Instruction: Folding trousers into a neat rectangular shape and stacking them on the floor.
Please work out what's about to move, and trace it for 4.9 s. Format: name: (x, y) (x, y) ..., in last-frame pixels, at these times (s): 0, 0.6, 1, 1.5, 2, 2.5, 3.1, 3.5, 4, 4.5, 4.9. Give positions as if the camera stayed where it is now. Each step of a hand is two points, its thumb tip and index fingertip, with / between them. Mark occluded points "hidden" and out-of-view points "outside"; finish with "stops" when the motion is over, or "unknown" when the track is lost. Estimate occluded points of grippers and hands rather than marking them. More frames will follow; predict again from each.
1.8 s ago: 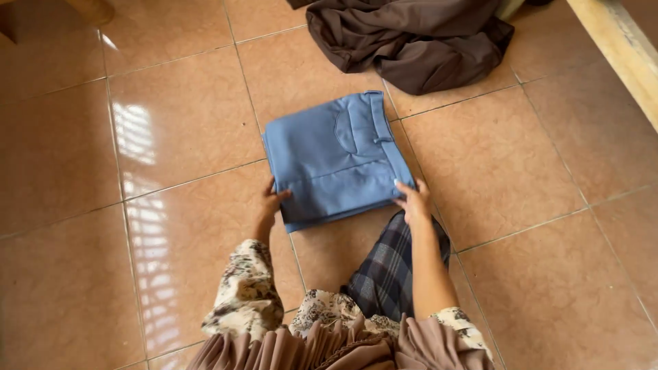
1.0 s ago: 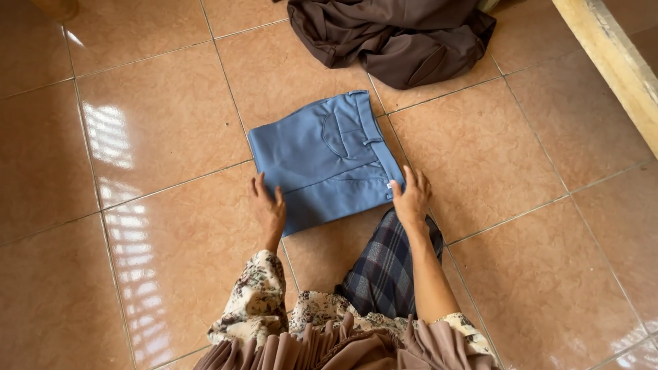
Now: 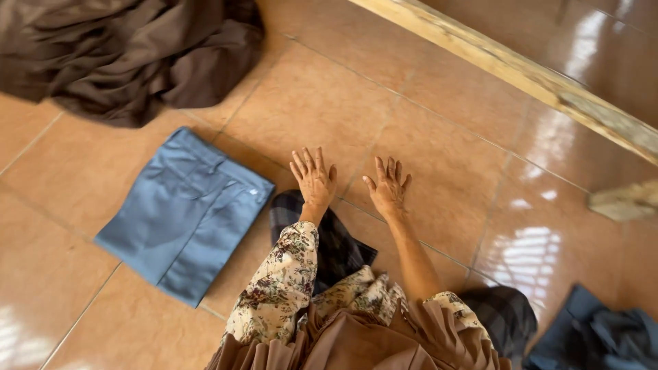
left hand: (335, 168)/(318, 148) (459, 208)/(455, 185) (561, 318)/(576, 296) (580, 362)/(596, 336) (628, 362)/(625, 357) (553, 289)/(559, 275) (541, 307)/(577, 292) (574, 313)/(557, 293) (495, 257)/(501, 242) (491, 269)/(456, 242) (554, 230)/(541, 197)
right hand: (365, 177)/(378, 158) (489, 223)/(509, 215) (592, 344)/(625, 349) outside outside outside (577, 367)/(590, 363) outside (518, 273)/(523, 268) (517, 297)/(506, 288) (581, 361)/(566, 350)

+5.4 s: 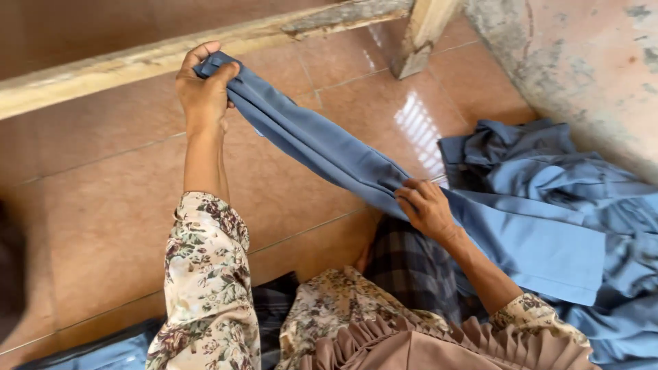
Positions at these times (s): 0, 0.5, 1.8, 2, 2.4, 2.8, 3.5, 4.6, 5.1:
blue trousers: (396, 185) (364, 188) (345, 195) (335, 191) (302, 139) (291, 205) (262, 211) (234, 222) (233, 223)
left hand: (234, 66)/(218, 45) (182, 96)/(163, 78) (151, 169)/(132, 160) (157, 166)/(140, 157) (93, 167)/(62, 164) (106, 273)/(105, 283) (140, 267)/(161, 259) (163, 280)/(165, 290) (153, 292)/(167, 288)
right hand: (399, 199)/(398, 191) (357, 200)/(348, 199) (322, 230)/(325, 218) (335, 186)/(337, 187) (314, 152)/(308, 149) (265, 245)/(264, 247) (296, 237)/(292, 236) (328, 153)/(336, 150) (350, 202)/(358, 199)

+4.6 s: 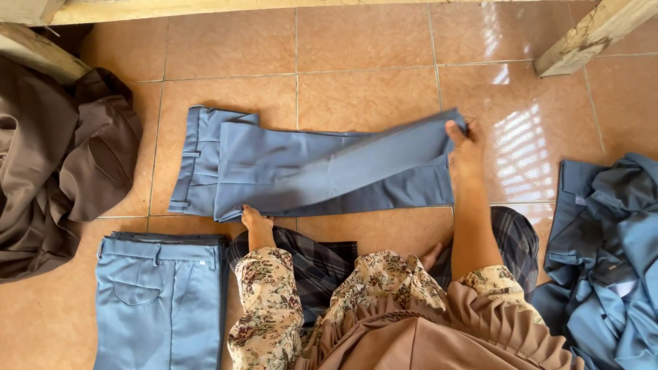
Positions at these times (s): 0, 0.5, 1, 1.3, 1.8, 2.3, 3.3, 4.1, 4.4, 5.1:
blue trousers: (324, 170) (318, 170) (312, 169) (307, 172) (343, 164) (353, 156) (372, 164) (327, 158) stops
left hand: (249, 202)/(247, 211) (238, 209)/(248, 210) (251, 205)/(222, 211) (316, 193)/(309, 180) (414, 182)/(409, 163) (324, 135)/(315, 120) (431, 149)/(432, 145) (320, 191)/(312, 179) (374, 177)/(370, 159) (361, 143)/(357, 126)
right hand: (447, 126)/(456, 125) (440, 184)/(449, 184) (425, 186)/(442, 184) (417, 180)/(436, 174) (470, 172)/(469, 166) (484, 169)/(482, 161) (477, 180)/(472, 171) (406, 171)/(408, 155) (386, 178)/(387, 160) (421, 137)/(432, 121)

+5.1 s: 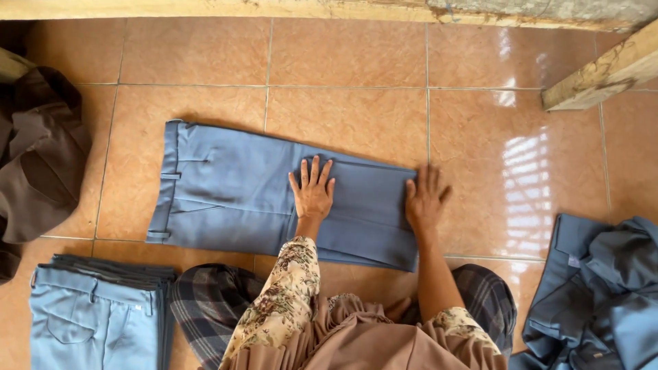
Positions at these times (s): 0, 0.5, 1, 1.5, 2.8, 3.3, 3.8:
blue trousers: (288, 195) (288, 195) (299, 216) (364, 231) (368, 218) stops
left hand: (335, 180)/(332, 161) (328, 236)/(317, 215) (332, 249)/(322, 232) (366, 239)/(383, 244) (338, 222)/(331, 203) (340, 224)/(331, 203) (330, 227)/(322, 206)
right hand: (403, 184)/(417, 165) (427, 203)/(441, 183) (426, 235)/(438, 218) (405, 222)/(430, 192) (381, 206)/(392, 187) (435, 165)/(454, 147) (331, 172)/(323, 155)

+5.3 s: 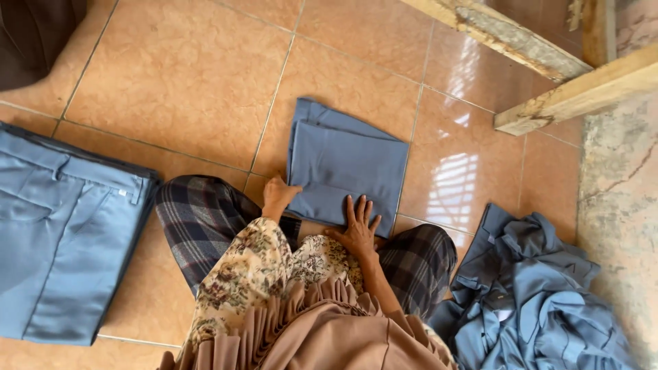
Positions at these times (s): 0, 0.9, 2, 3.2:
blue trousers: (344, 170) (327, 160) (325, 170) (59, 251)
left hand: (303, 187)/(281, 179) (341, 197)/(333, 182) (298, 211)/(285, 205) (61, 333)/(34, 343)
right hand: (324, 230)/(349, 196) (342, 208)/(341, 211) (383, 170)/(384, 176) (128, 226)/(142, 192)

